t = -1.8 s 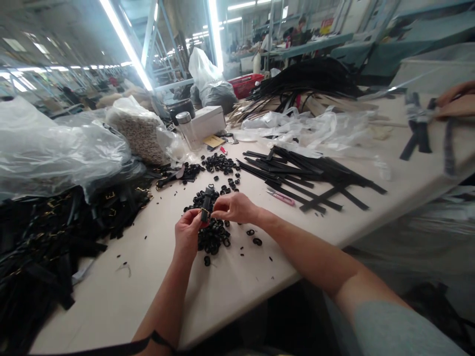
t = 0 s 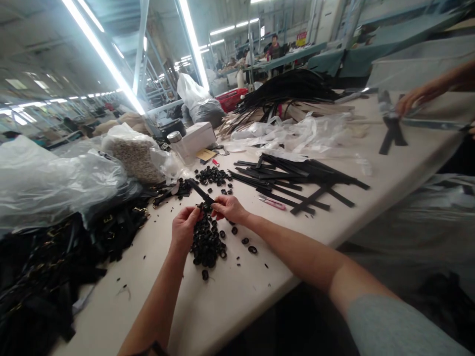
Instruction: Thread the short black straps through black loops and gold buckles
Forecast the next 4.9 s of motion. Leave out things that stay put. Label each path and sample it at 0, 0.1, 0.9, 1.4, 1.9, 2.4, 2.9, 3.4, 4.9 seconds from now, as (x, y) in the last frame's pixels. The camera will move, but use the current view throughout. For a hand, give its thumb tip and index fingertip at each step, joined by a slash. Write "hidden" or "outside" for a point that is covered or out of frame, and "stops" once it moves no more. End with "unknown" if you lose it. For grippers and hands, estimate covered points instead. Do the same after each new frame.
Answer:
short black strap: (202, 194) (196, 199) (188, 210) (186, 211) (183, 212) (179, 217) (182, 218) (107, 266) hidden
small black loop: (202, 207) (197, 216) (199, 218) (204, 219) (200, 217) (199, 216) hidden hidden hidden
left hand: (199, 208)/(199, 211) (195, 218)/(194, 220) (200, 223)/(196, 218) (203, 223)/(201, 219) (196, 219)/(196, 222) (199, 220)/(198, 218) (197, 220)/(200, 224) (112, 262)/(120, 265) (194, 229)/(191, 222)
right hand: (210, 206)/(213, 208) (206, 212)/(209, 214) (205, 224)/(208, 224) (209, 224)/(206, 224) (205, 219)/(206, 220) (207, 222)/(208, 223) (207, 217)/(211, 220) (216, 201)/(220, 204) (248, 185)/(250, 182)

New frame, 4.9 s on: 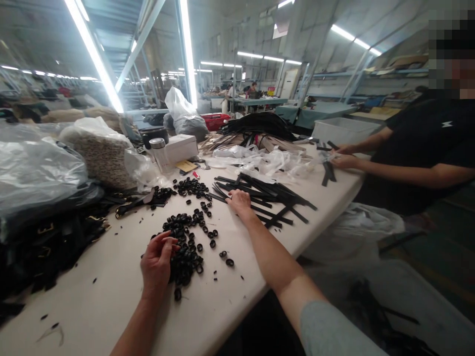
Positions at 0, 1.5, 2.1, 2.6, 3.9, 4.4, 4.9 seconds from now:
short black strap: (225, 199) (184, 231) (188, 232) (192, 235) (188, 229) (185, 229) (187, 236)
small gold buckle: hidden (166, 237) (175, 237) (185, 240) (174, 235) (175, 234) hidden
left hand: (172, 240)/(169, 233) (168, 236)/(167, 234) (175, 237)/(172, 233) (184, 242)/(183, 236) (172, 235)/(172, 242) (174, 235)/(174, 242) unknown
right hand: (228, 199)/(229, 196) (196, 227)/(196, 226) (184, 239)/(184, 235) (187, 239)/(189, 238) (188, 234)/(189, 232) (184, 237)/(183, 233) (185, 243)/(186, 236)

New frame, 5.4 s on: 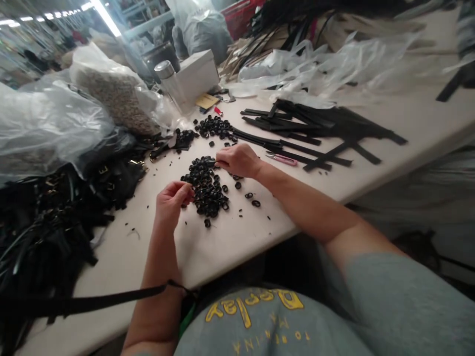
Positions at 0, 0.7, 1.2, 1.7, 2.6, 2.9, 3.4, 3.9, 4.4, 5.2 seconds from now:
short black strap: (220, 163) (234, 153) (240, 153) (235, 161) (225, 172) (226, 174) (217, 174) (225, 144) (239, 142) (248, 125)
small black loop: hidden hidden hidden (194, 176) (204, 177) (206, 176) (206, 175) hidden hidden hidden
left hand: (192, 187)/(191, 188) (202, 196)/(202, 194) (206, 175)/(205, 176) (195, 175)/(194, 178) (202, 175)/(199, 174) (209, 177)/(206, 174) (207, 175)/(205, 178) (188, 156)/(187, 157) (207, 163)/(203, 154) (211, 162)/(212, 163)
right hand: (215, 163)/(220, 164) (226, 149)/(229, 150) (222, 154)/(226, 154) (213, 166)/(216, 165) (206, 178)/(210, 177) (206, 173)/(199, 161) (208, 178)/(215, 177) (226, 144)/(232, 148) (231, 139)/(233, 144) (247, 122)/(249, 131)

